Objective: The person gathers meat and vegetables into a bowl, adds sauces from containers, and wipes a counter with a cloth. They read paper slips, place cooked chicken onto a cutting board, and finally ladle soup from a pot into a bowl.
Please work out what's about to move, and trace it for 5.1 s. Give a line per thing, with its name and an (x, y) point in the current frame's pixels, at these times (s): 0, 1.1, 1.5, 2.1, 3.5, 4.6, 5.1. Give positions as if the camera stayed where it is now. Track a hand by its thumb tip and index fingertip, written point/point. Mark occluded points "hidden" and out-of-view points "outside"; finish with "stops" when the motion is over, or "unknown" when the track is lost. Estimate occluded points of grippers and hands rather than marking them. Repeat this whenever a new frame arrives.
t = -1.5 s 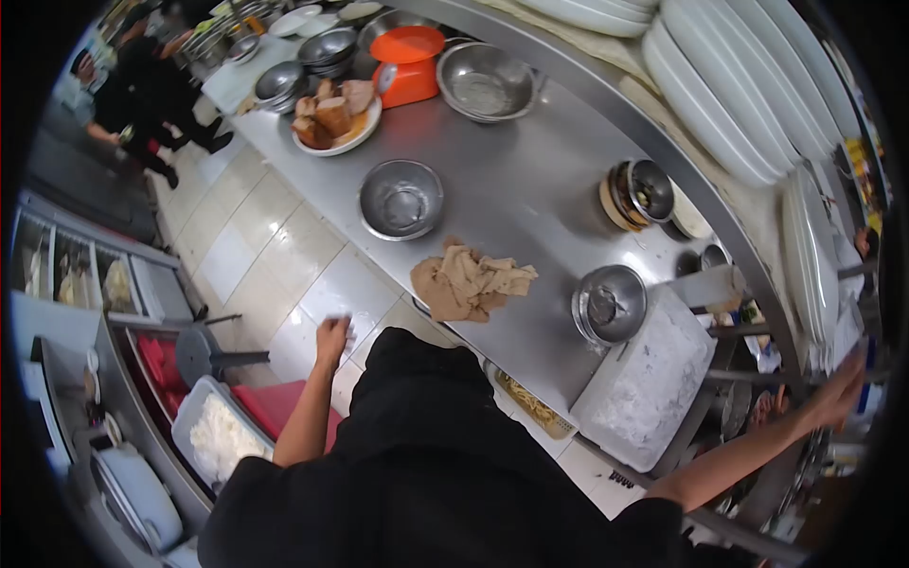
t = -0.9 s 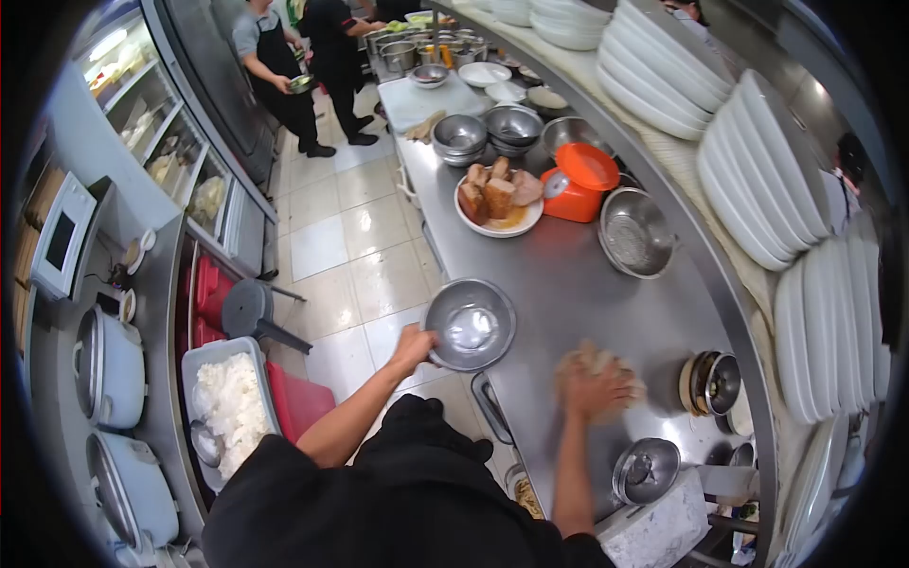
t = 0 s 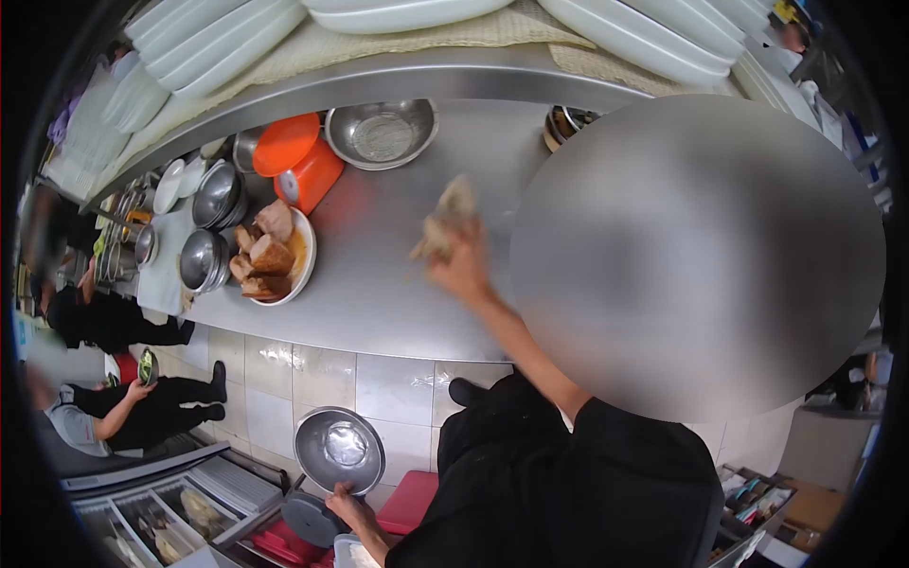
empty steel bowl: (339, 450) (390, 293) (412, 294) (231, 178) (214, 188) stops
large tan wiping cloth: (447, 224) (553, 272) (541, 289) stops
steel bowl with meat and vegetables: (145, 244) (145, 244) (145, 244) (145, 244) (189, 234) (196, 230) (196, 230)
left hand: (346, 482)/(347, 484) (356, 312)/(363, 316) (274, 382)/(281, 390) (190, 370)/(196, 372) (184, 247)/(189, 245) (114, 209)/(115, 210) (100, 215)/(101, 215)
right hand: (437, 254)/(438, 223) (546, 283)/(562, 262) (430, 285)/(440, 269) (232, 185)/(244, 175) (180, 295)/(180, 276) (127, 267)/(128, 265) (127, 266)/(128, 264)

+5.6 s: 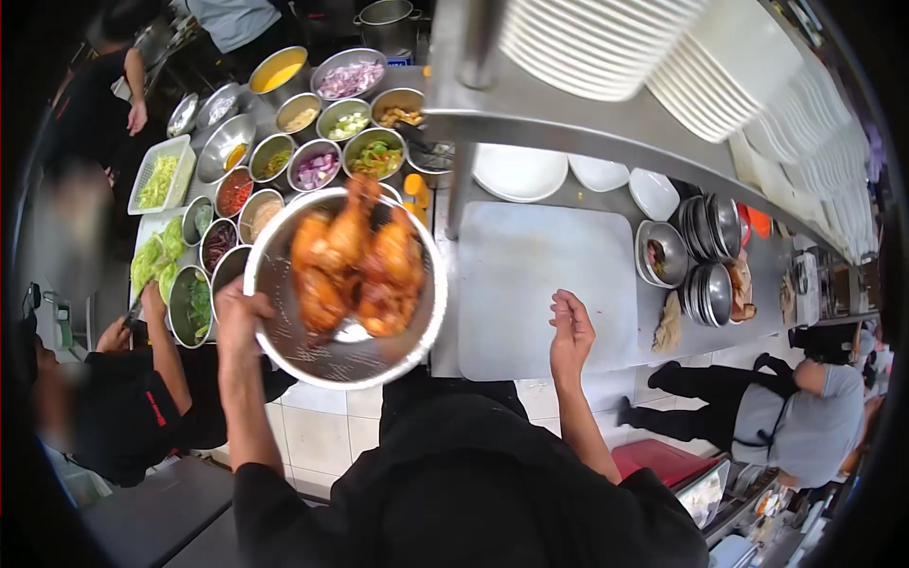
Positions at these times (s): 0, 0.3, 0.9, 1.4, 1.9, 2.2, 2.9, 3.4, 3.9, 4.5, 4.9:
perforated steel colander: (347, 288) (510, 307) (567, 318) (561, 299) (499, 250) (404, 312) (223, 142) stops
roasted chicken half: (389, 277) (536, 308) (562, 327) (540, 324) (525, 314) (525, 314) (525, 314) (517, 312) stops
roasted chicken half: (327, 263) (502, 286) (583, 293) (579, 289) (549, 269) (546, 260) stops
left hand: (263, 298)/(268, 279) (452, 295)/(453, 297) (552, 287)/(545, 284) (559, 285)/(578, 262) (483, 262)/(487, 250) (323, 329)/(327, 310) (206, 160)/(215, 158) (370, 394)/(376, 402) (412, 368)/(388, 357) (427, 320)/(410, 318) (416, 290)/(397, 284)
right hand: (559, 302)/(559, 291) (602, 327)/(610, 311) (605, 356)/(624, 326) (574, 323)/(597, 295) (563, 308)/(578, 292) (564, 290)/(576, 274) (562, 339)/(582, 329) (544, 338)/(554, 294) (524, 341)/(529, 310) (612, 366)/(617, 365) (621, 361)/(628, 358)

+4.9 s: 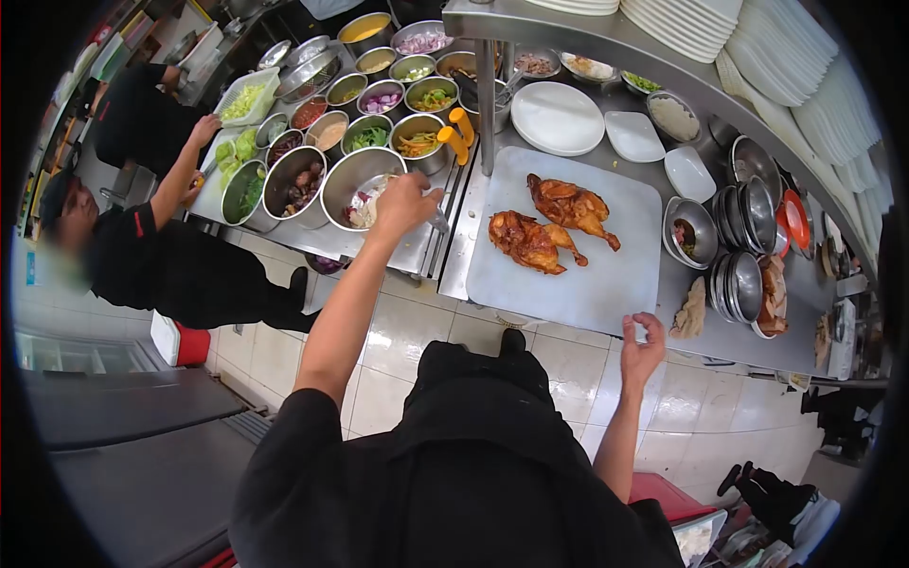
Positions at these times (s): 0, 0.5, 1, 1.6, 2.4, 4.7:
steel cleaver: (436, 217) (442, 241) (416, 259) (433, 241) hidden hidden
left hand: (439, 189)/(425, 185) (449, 238)/(437, 230) (401, 271)/(393, 255) (436, 240)/(430, 244) (472, 349)/(465, 340) unknown
right hand: (631, 316)/(639, 316) (601, 339)/(607, 337) (584, 279)/(589, 274) (535, 345)/(539, 336) (543, 457)/(546, 459) unknown

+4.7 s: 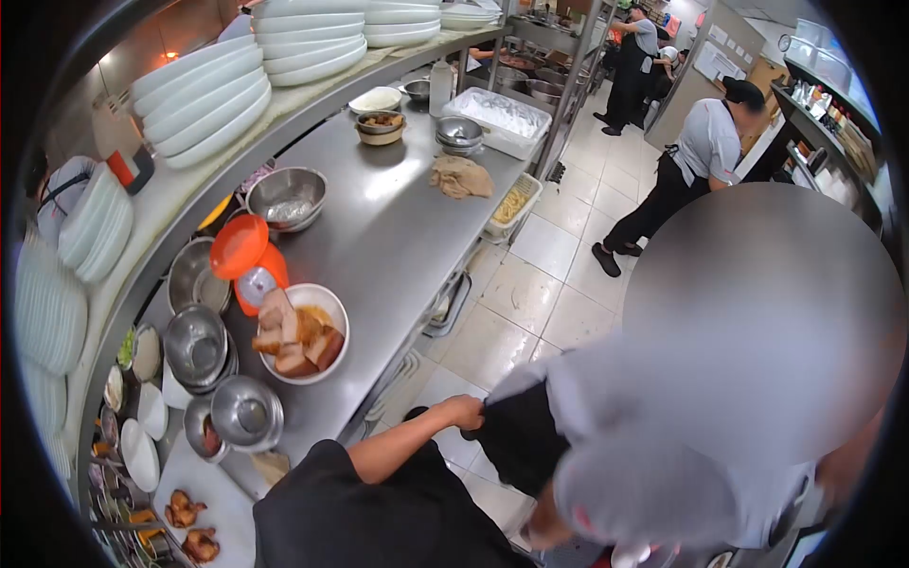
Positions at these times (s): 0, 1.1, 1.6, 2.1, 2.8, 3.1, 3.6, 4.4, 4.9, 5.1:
white square bowl: hidden hidden hidden hidden hidden hidden (307, 163) (605, 133) (639, 125) (633, 118)

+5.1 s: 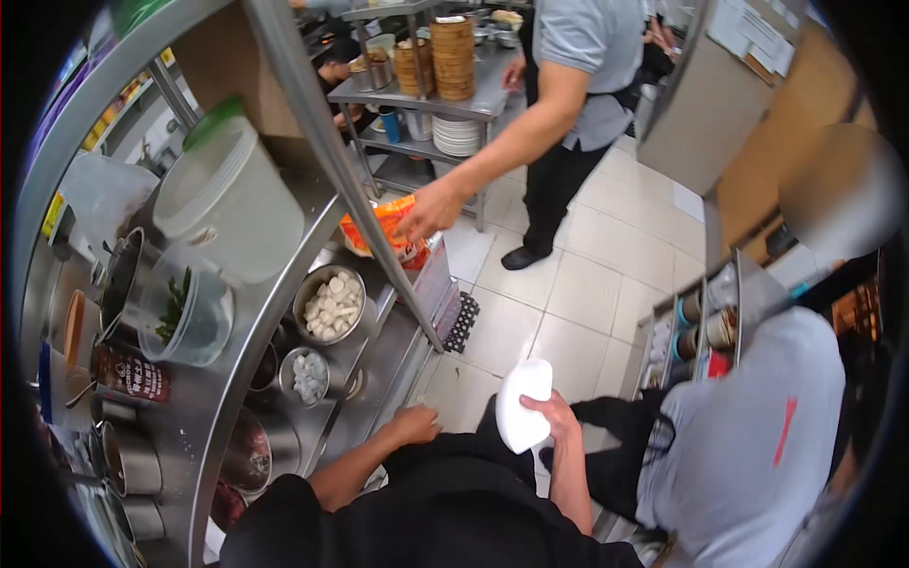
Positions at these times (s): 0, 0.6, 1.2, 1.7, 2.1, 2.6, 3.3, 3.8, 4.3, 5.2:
white square bowl: (524, 405) (506, 250) (419, 142) (306, 87) (307, 93) (247, 122) (217, 132) (195, 152) (190, 159) (181, 157)
steel ladle with wooden handle: hidden hidden hidden hidden hidden (145, 146) (145, 146) (141, 166) (125, 171) (121, 185)
left hand: (445, 420)/(435, 414) (475, 273)/(469, 281) (454, 177)/(451, 190) (369, 139)/(369, 150) (307, 122)/(307, 131) (257, 161)/(257, 170) (160, 124)/(154, 125) (147, 138)/(144, 140) (117, 155)/(118, 157) (104, 169)/(107, 169)
right hand: (522, 396)/(519, 385) (501, 219)/(494, 227) (416, 103)/(410, 128) (317, 68)/(306, 82) (314, 76)/(306, 87) (246, 103)/(244, 117) (209, 119)/(212, 129) (188, 142)/(195, 148) (185, 150)/(190, 147) (138, 152)/(141, 152)

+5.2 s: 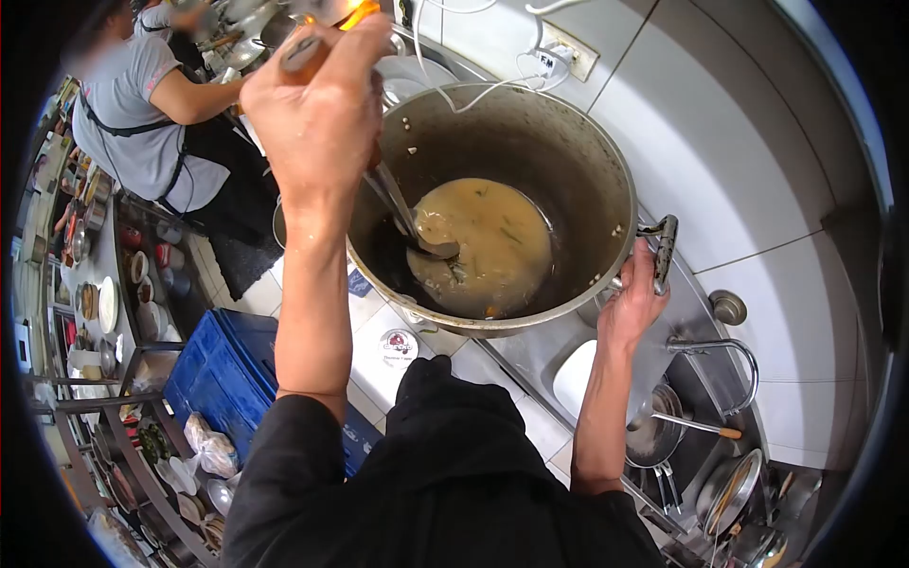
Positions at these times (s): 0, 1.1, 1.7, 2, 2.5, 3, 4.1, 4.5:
white square bowl: (577, 378) (577, 378) (579, 373) (634, 426) (619, 399) (609, 370) (589, 348) (618, 364)
steel ladle with wooden handle: (391, 192) (394, 204) (347, 223) (348, 220) (343, 195) (322, 226) (293, 234) (322, 265)
large metal stockpot: (487, 209) (502, 235) stops
left hand: (378, 26)/(368, 65) (154, 254)/(181, 281) (56, 368)/(79, 386) unknown
right hand: (644, 239)/(635, 260) (661, 314)/(641, 309) (604, 392)/(605, 380) (656, 453)/(651, 420) (669, 420)/(651, 394) (667, 386)/(646, 364) (648, 376)/(631, 335) (669, 393)/(654, 352)

